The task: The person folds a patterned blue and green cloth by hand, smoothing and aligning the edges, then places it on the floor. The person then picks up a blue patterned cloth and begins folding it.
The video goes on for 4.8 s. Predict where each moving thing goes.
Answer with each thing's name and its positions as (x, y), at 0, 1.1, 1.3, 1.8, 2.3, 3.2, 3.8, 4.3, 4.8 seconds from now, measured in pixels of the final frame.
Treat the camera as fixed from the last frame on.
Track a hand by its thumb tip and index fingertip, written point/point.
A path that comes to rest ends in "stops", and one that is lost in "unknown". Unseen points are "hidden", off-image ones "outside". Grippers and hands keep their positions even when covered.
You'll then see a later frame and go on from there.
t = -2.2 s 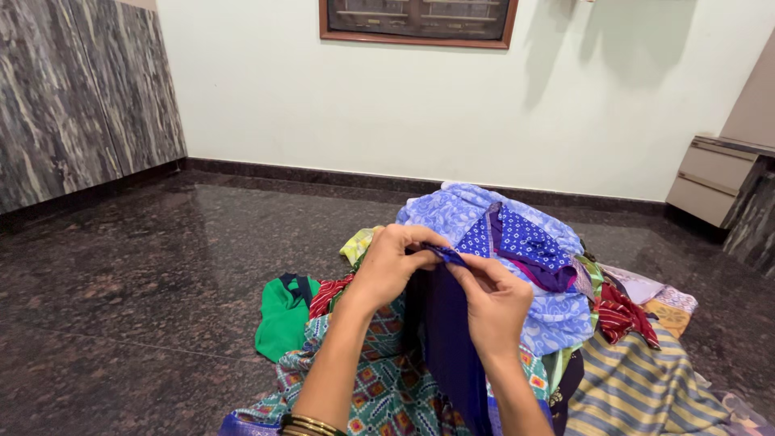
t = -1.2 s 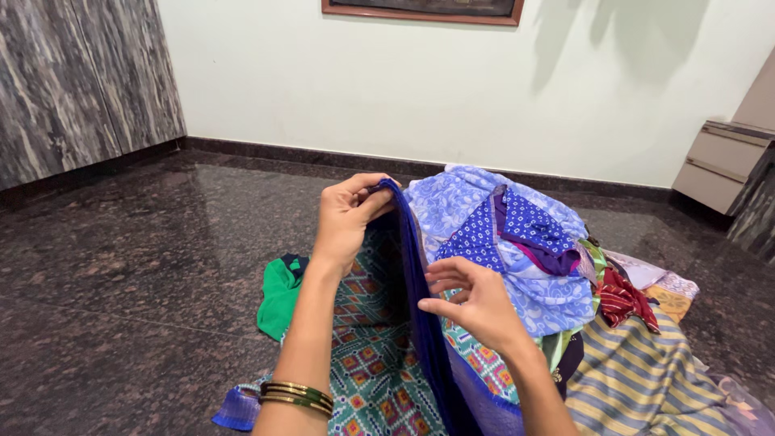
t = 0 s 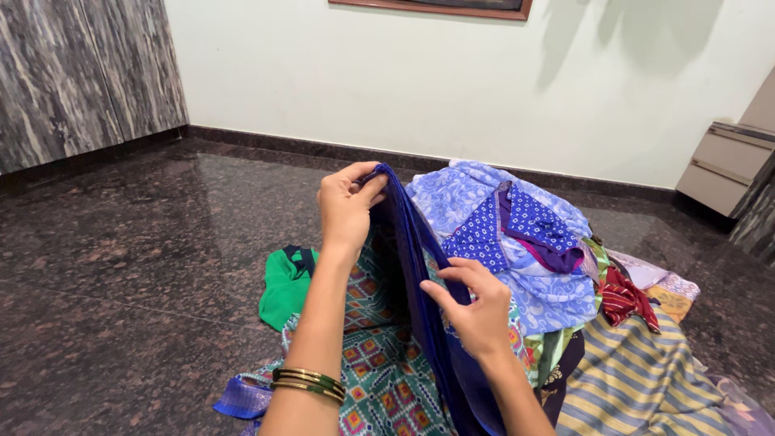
left hand: (385, 174)/(386, 164) (380, 177)/(379, 168) (371, 173)/(371, 164) (365, 174)/(364, 166) (374, 176)/(372, 166) (370, 177)/(369, 168) (371, 176)/(370, 167) (375, 181)/(377, 171) (378, 178)/(381, 168)
right hand: (432, 283)/(442, 274) (473, 271)/(471, 269) (429, 285)/(436, 284) (428, 289)/(428, 285) (445, 281)/(443, 275) (446, 279)/(451, 278) (429, 290)/(432, 287) (458, 275)/(468, 279) (412, 294)/(424, 286)

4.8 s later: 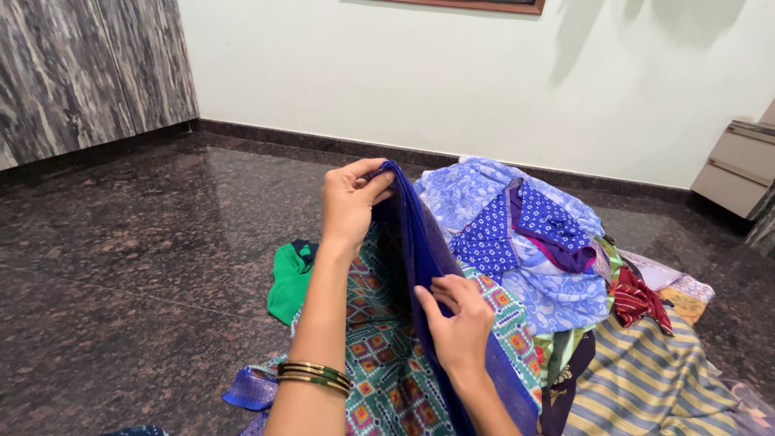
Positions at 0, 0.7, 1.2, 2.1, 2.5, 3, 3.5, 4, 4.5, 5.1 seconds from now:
left hand: (392, 174)/(395, 164) (391, 174)/(394, 164) (391, 174)/(394, 164) (384, 174)/(387, 165) (387, 172)/(388, 162) (393, 171)/(393, 161) (387, 171)/(388, 162) (387, 168)/(387, 159) (380, 178)/(376, 167) (360, 195)/(361, 203)
right hand: (424, 291)/(436, 283) (412, 299)/(426, 284) (419, 296)/(425, 285) (439, 292)/(441, 294) (443, 292)/(438, 287) (410, 295)/(425, 289) (433, 289)/(436, 293) (429, 293)/(433, 290) (459, 273)/(465, 263) (457, 284)/(456, 294)

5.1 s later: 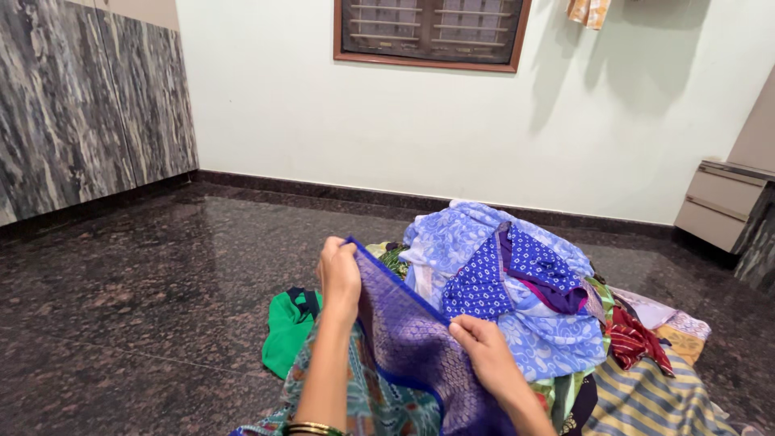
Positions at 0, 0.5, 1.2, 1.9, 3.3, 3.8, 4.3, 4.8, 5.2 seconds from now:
teal patterned saree with blue border: (390, 375) (402, 396) (381, 381) (395, 375) (404, 385) (400, 386) (394, 386) (396, 387) (403, 387)
left hand: (351, 240)/(351, 248) (448, 326)/(453, 285) (340, 231)/(332, 209) (396, 238)/(390, 224) (395, 237)/(386, 225) (385, 237)/(376, 226) (374, 237)/(363, 227) (379, 236)/(368, 226) (398, 236)/(387, 225)
right hand: (448, 326)/(448, 336) (446, 318)/(445, 319) (454, 428)/(439, 391) (406, 370)/(435, 334) (415, 361)/(428, 352) (420, 348)/(429, 350) (427, 348)/(431, 354) (434, 342)/(437, 333) (413, 354)/(427, 347)

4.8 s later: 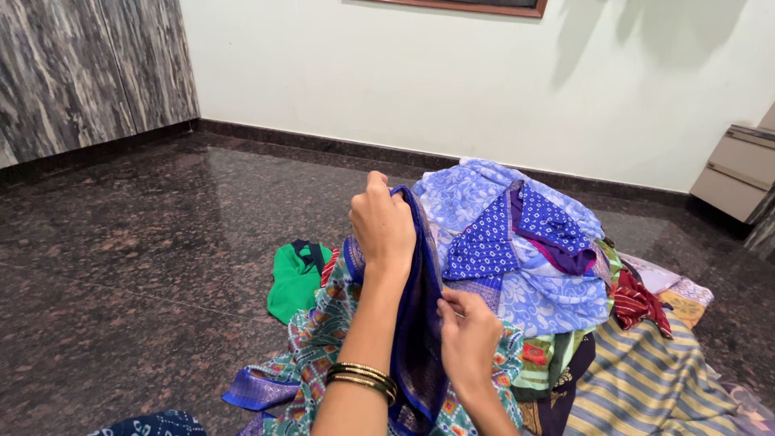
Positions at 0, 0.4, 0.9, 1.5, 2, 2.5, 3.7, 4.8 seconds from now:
left hand: (393, 192)/(382, 181) (412, 192)/(401, 181) (401, 184)/(388, 173) (407, 188)/(394, 175) (405, 186)/(393, 173) (398, 186)/(387, 174) (401, 185)/(392, 172) (404, 184)/(395, 170)
right hand: (443, 299)/(446, 291) (422, 310)/(436, 304) (438, 305)/(440, 299) (453, 304)/(446, 297) (432, 306)/(438, 305) (445, 303)/(456, 308) (430, 306)/(432, 306) (443, 300)/(439, 295)

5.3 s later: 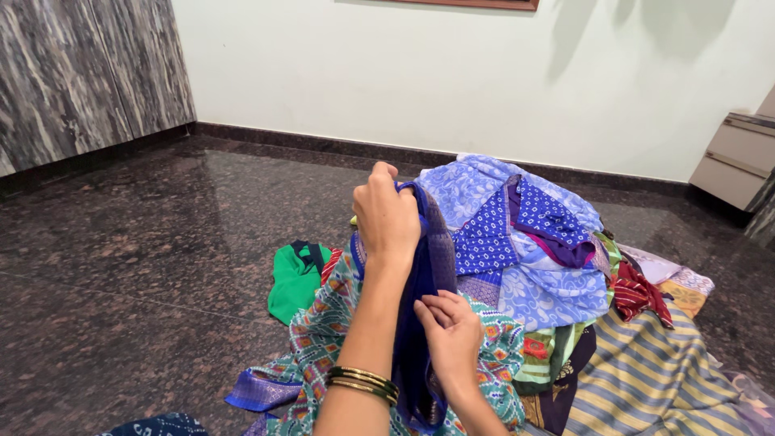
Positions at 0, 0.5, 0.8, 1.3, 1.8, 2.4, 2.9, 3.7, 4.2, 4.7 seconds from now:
teal patterned saree with blue border: (404, 337) (399, 337) (405, 339) (409, 340) (404, 340) (402, 340) (400, 336) (412, 390) (406, 342) (407, 341)
left hand: (401, 185)/(391, 171) (395, 186)/(385, 172) (401, 187)/(390, 172) (407, 190)/(398, 175) (398, 191)/(388, 176) (396, 190)/(386, 175) (368, 196)/(364, 180) (446, 304)/(445, 286) (422, 215)/(418, 203) (407, 220)/(403, 214)
right hand: (419, 306)/(424, 299) (438, 301)/(442, 306) (448, 300)/(441, 295) (426, 303)/(432, 300) (446, 305)/(455, 309) (428, 304)/(437, 302) (472, 283)/(472, 279) (458, 298)/(457, 296) (467, 301)/(509, 273) (508, 304)/(499, 304)

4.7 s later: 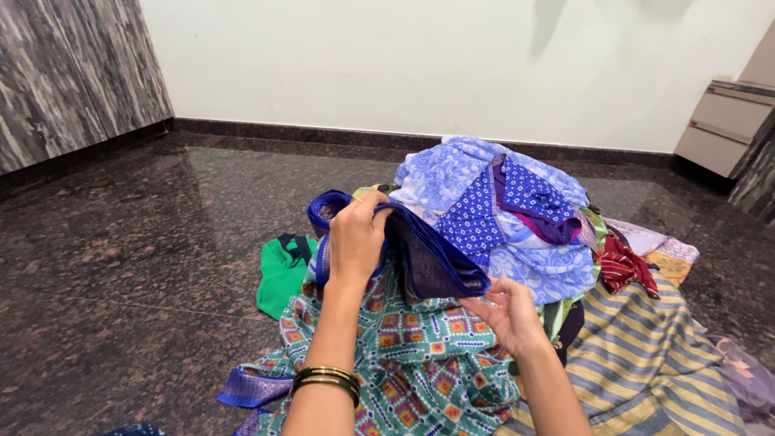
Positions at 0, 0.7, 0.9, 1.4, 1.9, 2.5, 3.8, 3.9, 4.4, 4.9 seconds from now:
left hand: (387, 206)/(382, 200) (390, 208)/(385, 202) (391, 208)/(386, 202) (403, 213)/(398, 207) (398, 211)/(393, 205) (396, 211)/(389, 205) (405, 216)/(400, 210) (412, 217)/(407, 212) (400, 218)/(395, 211) (387, 212)/(381, 205)
right hand: (493, 284)/(484, 285) (471, 286)/(468, 269) (471, 283)/(476, 274) (472, 288)/(484, 282) (471, 285)/(481, 276) (485, 278)/(492, 279) (476, 290)/(482, 286) (475, 290)/(480, 289) (502, 287)/(503, 288) (495, 278)/(495, 276)

